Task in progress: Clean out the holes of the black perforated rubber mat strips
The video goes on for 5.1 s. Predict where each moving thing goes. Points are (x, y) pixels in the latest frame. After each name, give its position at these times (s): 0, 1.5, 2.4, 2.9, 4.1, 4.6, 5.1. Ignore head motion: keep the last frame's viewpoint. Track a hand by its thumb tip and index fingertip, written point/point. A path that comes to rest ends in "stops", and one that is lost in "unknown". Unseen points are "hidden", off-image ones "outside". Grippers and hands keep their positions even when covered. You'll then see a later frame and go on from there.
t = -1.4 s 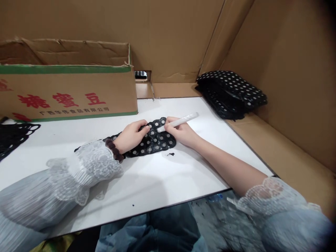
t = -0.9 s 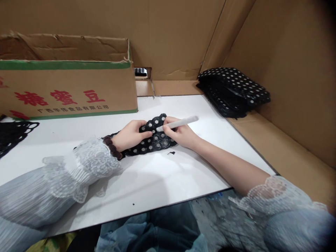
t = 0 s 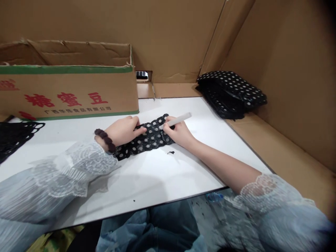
black perforated mat strip: (130, 145) (123, 141) (123, 141) (122, 140) (122, 139) (119, 139) (119, 137)
white pen-shaped tool: (176, 121) (180, 121) (181, 119) (173, 129) (178, 123) (167, 131) (176, 120)
left hand: (148, 129)/(140, 128) (159, 129)/(157, 133) (158, 127)/(155, 131) (158, 128)/(155, 132) (157, 132)/(153, 133) (157, 132)/(155, 133) (153, 127)/(147, 128)
right hand: (165, 125)/(169, 130) (167, 124)/(170, 129) (169, 121)/(173, 127) (162, 127)/(166, 132) (165, 126)/(172, 131) (159, 130)/(160, 132) (164, 125)/(169, 130)

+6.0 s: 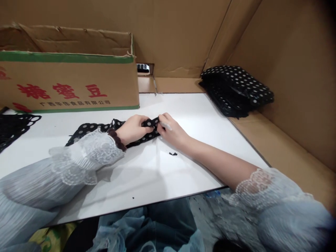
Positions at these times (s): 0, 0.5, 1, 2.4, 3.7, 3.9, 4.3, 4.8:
white pen-shaped tool: (166, 126) (177, 117) (176, 119) (182, 116) (173, 127) (174, 123) (184, 119) (170, 124)
left hand: (153, 129)/(152, 130) (155, 129)/(154, 126) (154, 131)/(151, 132) (155, 117)/(153, 118) (159, 123)/(159, 129) (159, 122)/(159, 127) (157, 121)/(157, 127) (157, 123)/(153, 130)
right hand: (158, 125)/(158, 126) (165, 124)/(169, 128) (162, 124)/(166, 130) (165, 124)/(170, 130) (160, 121)/(166, 127) (161, 119)/(166, 126) (165, 118)/(168, 125) (161, 119)/(163, 124)

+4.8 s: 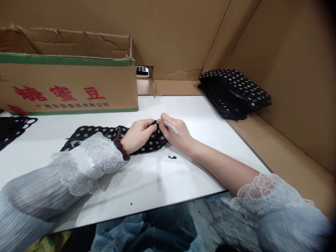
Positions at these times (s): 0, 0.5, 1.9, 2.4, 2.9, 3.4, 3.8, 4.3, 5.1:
white pen-shaped tool: (170, 127) (186, 117) (173, 122) (181, 121) (181, 122) (167, 128) (173, 124) (184, 118) (170, 127)
left hand: (156, 126)/(152, 133) (155, 122)/(150, 130) (157, 126)/(157, 126) (156, 127)/(152, 124) (156, 128)/(152, 132) (154, 129)/(152, 131) (154, 128)/(151, 128) (156, 128)/(153, 130) (156, 128)/(153, 131)
right hand: (160, 122)/(162, 127) (168, 119)/(171, 127) (161, 120)/(166, 126) (164, 121)/(169, 128) (164, 121)/(168, 128) (158, 123)/(162, 129) (159, 122)/(166, 128) (165, 119)/(170, 125) (159, 124)/(160, 129)

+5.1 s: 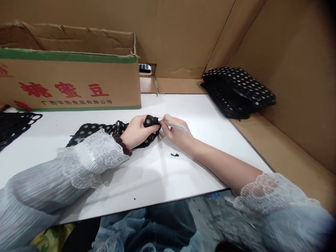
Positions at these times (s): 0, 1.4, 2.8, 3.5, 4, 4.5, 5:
white pen-shaped tool: (174, 125) (180, 116) stops
left hand: (159, 126)/(156, 129) (157, 120)/(157, 128) (160, 128)/(162, 125) (141, 110)/(143, 114) (155, 128)/(156, 128) (154, 125)/(153, 127) (146, 111)/(146, 118)
right hand: (162, 122)/(163, 127) (157, 128)/(160, 134) (162, 129)/(166, 131) (165, 124)/(166, 130) (160, 137)/(162, 140) (162, 131)/(166, 137) (166, 128)/(170, 132)

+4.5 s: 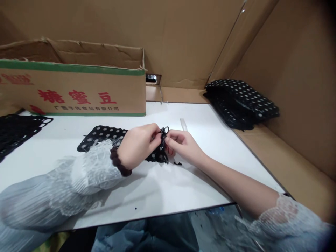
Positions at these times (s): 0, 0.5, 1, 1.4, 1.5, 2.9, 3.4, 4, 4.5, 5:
black perforated mat strip: (121, 140) (121, 139) (125, 142) (124, 141) (122, 142) (123, 143) (122, 142) (129, 143) (137, 147) (127, 143)
left hand: (157, 133)/(156, 135) (150, 119)/(150, 126) (162, 139)/(159, 144) (162, 140)/(159, 145) (161, 138)/(157, 144) (162, 147)/(159, 148) (167, 146)/(161, 145) (76, 38)/(74, 37) (161, 125)/(151, 124) (166, 136)/(164, 137)
right hand: (166, 139)/(169, 146) (170, 136)/(173, 141) (166, 144)/(173, 151) (164, 144)/(166, 149) (165, 142)/(165, 149) (166, 140)/(170, 152) (163, 140)/(167, 153) (171, 140)/(172, 143) (169, 137)/(171, 138) (165, 140)/(165, 139)

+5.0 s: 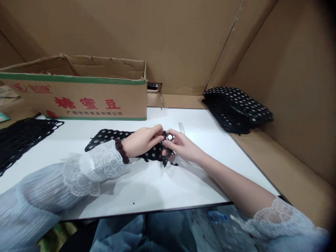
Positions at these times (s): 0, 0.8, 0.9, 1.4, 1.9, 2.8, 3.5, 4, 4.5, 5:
black perforated mat strip: (129, 143) (130, 143) (130, 143) (131, 143) (140, 146) (131, 143) (131, 143) (137, 139) stops
left hand: (164, 138)/(163, 139) (166, 140)/(164, 136) (165, 139)/(166, 135) (164, 136)/(165, 136) (138, 113)/(140, 116) (164, 145)/(165, 144) (161, 139)/(163, 144) (125, 102)/(129, 106) unknown
right hand: (162, 141)/(163, 141) (164, 138)/(165, 140) (164, 139)/(165, 140) (163, 142)/(162, 141) (168, 138)/(170, 137) (163, 137)/(169, 136) (163, 136)/(169, 134) (167, 126)/(171, 127) (176, 127)/(176, 129) (178, 126)/(173, 126)

